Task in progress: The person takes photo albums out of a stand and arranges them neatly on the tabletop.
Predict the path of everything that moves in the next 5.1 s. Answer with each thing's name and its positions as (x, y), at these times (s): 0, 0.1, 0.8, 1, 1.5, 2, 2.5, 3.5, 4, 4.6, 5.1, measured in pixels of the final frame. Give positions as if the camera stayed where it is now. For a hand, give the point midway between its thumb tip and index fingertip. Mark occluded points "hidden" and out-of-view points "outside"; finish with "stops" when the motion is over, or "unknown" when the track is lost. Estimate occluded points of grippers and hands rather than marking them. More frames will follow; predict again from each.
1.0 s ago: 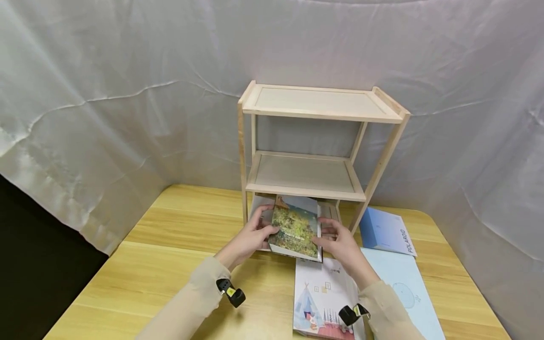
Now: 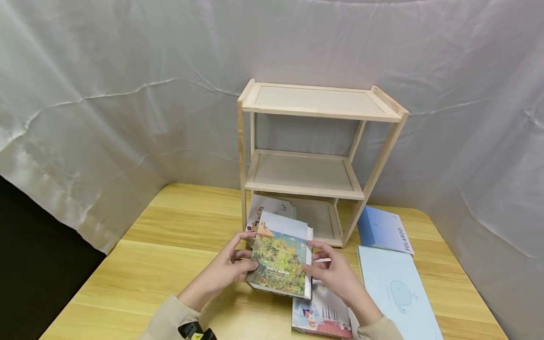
green landscape painting photo album: (281, 255) (280, 258) (265, 279) (260, 281) (251, 282) (244, 283) stops
left hand: (259, 248) (258, 250) (242, 272) (236, 276) (225, 280) (219, 282) stops
right hand: (306, 255) (304, 257) (291, 273) (287, 277) (275, 281) (266, 283) (264, 280) (261, 286) stops

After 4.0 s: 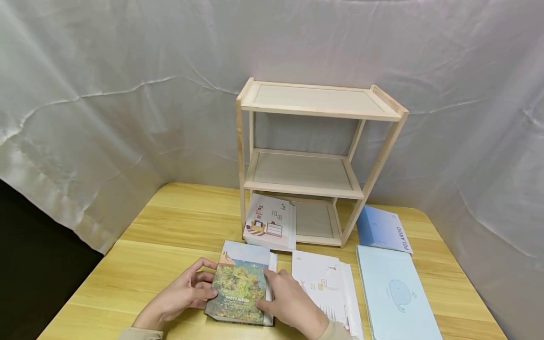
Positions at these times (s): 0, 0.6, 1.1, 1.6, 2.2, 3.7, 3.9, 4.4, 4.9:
left hand: (221, 278) (220, 278) (219, 278) (220, 278) (220, 278) (230, 252) (238, 244) (252, 224) (261, 217)
right hand: (260, 285) (260, 286) (260, 286) (259, 287) (259, 287) (267, 271) (273, 263) (289, 239) (295, 232)

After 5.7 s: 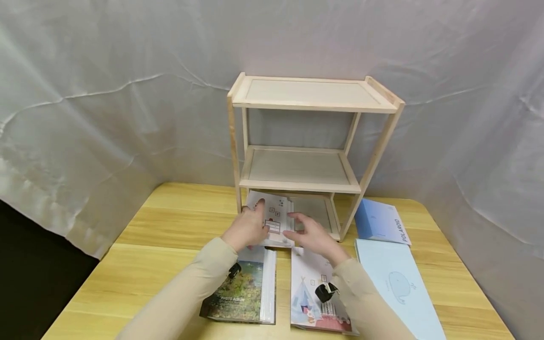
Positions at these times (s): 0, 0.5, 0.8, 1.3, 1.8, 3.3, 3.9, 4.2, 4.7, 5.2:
white photo album with cartoon room illustration: (270, 219) (270, 219) (273, 218) (281, 218) (281, 218) (285, 219) stops
left hand: (268, 213) (266, 214) (266, 212) (270, 214) (270, 210) (278, 219) (277, 215) stops
right hand: (287, 222) (286, 222) (287, 221) (295, 220) (298, 219) (305, 217) stops

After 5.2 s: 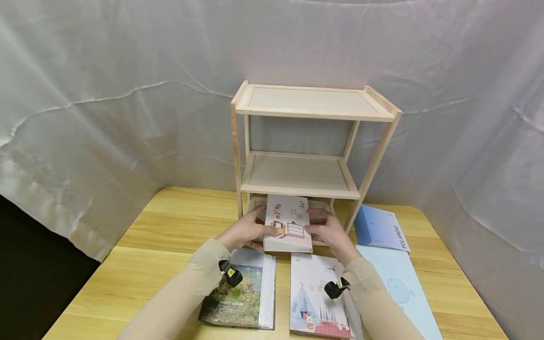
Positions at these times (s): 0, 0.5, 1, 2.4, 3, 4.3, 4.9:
white photo album with cartoon room illustration: (287, 224) (287, 225) (284, 230) (262, 255) (256, 257) (227, 257) (212, 261)
left hand: (275, 217) (271, 219) (267, 226) (245, 249) (237, 252) (208, 254) (193, 257)
right hand: (307, 221) (308, 221) (308, 228) (290, 250) (283, 251) (253, 252) (239, 257)

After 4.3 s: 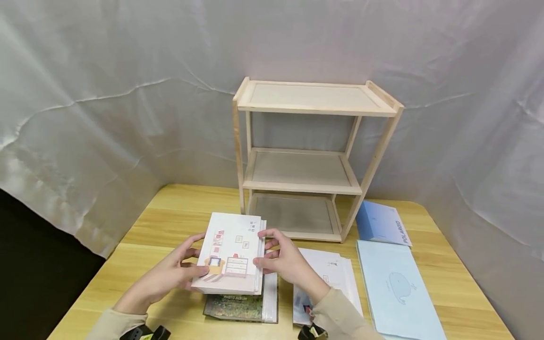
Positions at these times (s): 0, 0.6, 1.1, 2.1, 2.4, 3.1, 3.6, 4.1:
white photo album with cartoon room illustration: (230, 253) (216, 257) (204, 260) (187, 247) (184, 241) (178, 231) stops
left hand: (212, 250) (197, 253) (186, 255) (167, 245) (167, 239) (161, 228) stops
right hand: (256, 248) (242, 253) (230, 257) (209, 247) (206, 241) (200, 233) stops

